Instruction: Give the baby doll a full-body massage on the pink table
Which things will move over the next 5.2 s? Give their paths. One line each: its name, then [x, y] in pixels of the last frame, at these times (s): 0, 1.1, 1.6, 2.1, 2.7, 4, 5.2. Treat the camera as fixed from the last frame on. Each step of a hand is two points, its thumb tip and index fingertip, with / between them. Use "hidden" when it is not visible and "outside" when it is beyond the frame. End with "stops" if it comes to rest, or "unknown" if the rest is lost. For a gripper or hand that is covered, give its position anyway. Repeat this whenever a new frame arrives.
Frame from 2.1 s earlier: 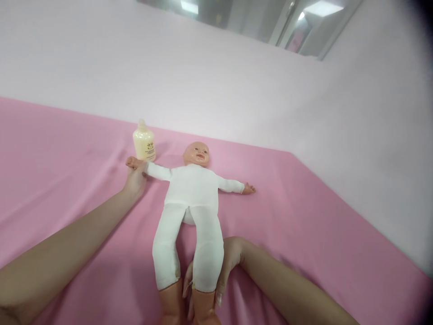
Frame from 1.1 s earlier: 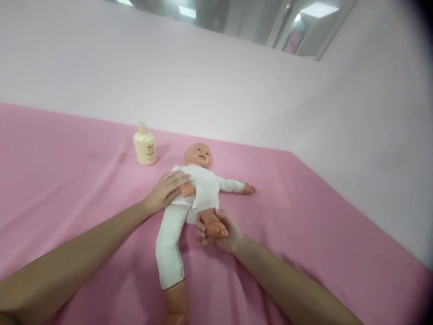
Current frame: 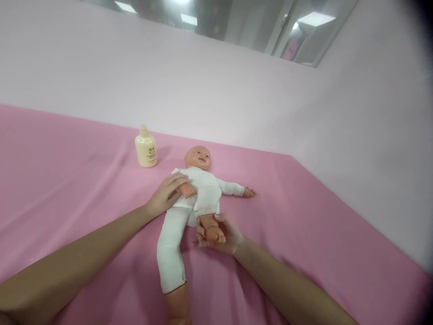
left hand: [182, 191]/[188, 181] [183, 191]/[188, 179] [155, 169]/[150, 160] [164, 172]/[162, 162] [152, 167]/[152, 163] [159, 169]/[157, 165] [171, 180]/[176, 171]

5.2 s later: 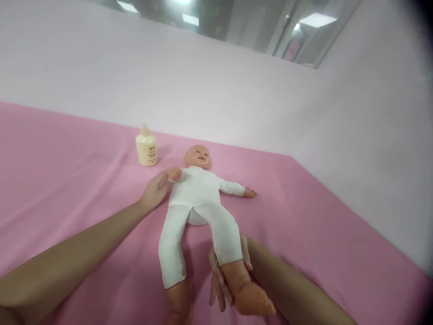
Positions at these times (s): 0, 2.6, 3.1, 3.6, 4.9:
left hand: [172, 179]/[176, 170] [183, 190]/[187, 181] [152, 165]/[150, 161] [170, 177]/[169, 165] [177, 183]/[180, 171]
right hand: [250, 268]/[222, 275] [222, 205]/[210, 221] unknown

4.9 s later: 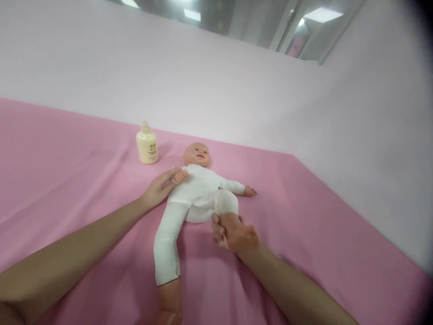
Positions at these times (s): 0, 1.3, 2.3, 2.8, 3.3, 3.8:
left hand: [177, 180]/[180, 168] [181, 187]/[189, 177] stops
right hand: [236, 219]/[216, 225] [221, 203]/[205, 209] stops

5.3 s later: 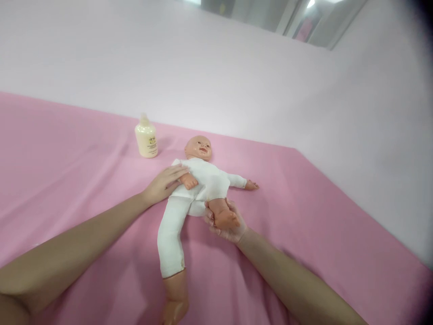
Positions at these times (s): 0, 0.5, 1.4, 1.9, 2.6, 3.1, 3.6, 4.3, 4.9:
left hand: [182, 181]/[191, 170] [182, 181]/[191, 170] [182, 181]/[190, 170] [150, 157]/[150, 155] [146, 156]/[151, 152] [153, 158]/[156, 152] [156, 159]/[160, 155] [176, 174]/[186, 169] [178, 175]/[186, 169]
right hand: [223, 197]/[206, 205] [224, 197]/[206, 206] [224, 199]/[206, 206] [233, 273]/[200, 265] [236, 283]/[197, 270] [241, 263]/[211, 268] unknown

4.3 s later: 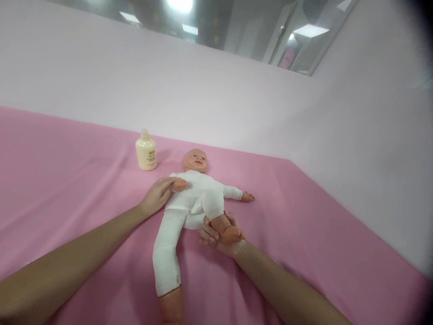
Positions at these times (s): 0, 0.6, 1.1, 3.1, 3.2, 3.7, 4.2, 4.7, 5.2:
left hand: [173, 186]/[183, 181] [175, 187]/[183, 181] [175, 187]/[175, 185] [157, 172]/[151, 163] [172, 183]/[173, 171] [166, 176]/[164, 167] [167, 178]/[166, 167] [172, 182]/[173, 172] [166, 177]/[164, 169]
right hand: [224, 206]/[208, 224] [225, 215]/[206, 232] [229, 230]/[205, 242] [227, 267]/[201, 267] [229, 227]/[205, 243] [218, 265]/[196, 263] [234, 229]/[211, 255] [228, 230]/[206, 251] unknown

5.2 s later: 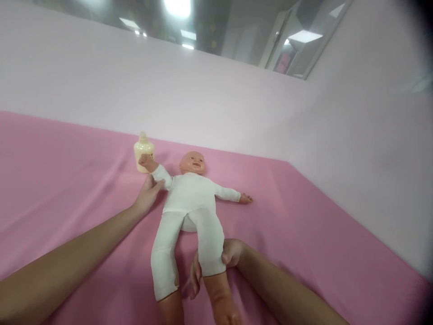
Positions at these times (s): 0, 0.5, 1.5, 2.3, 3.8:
left hand: [165, 179]/[162, 172] [172, 191]/[179, 181] [170, 194]/[183, 187] [164, 179]/[165, 174] [167, 287]/[168, 296]

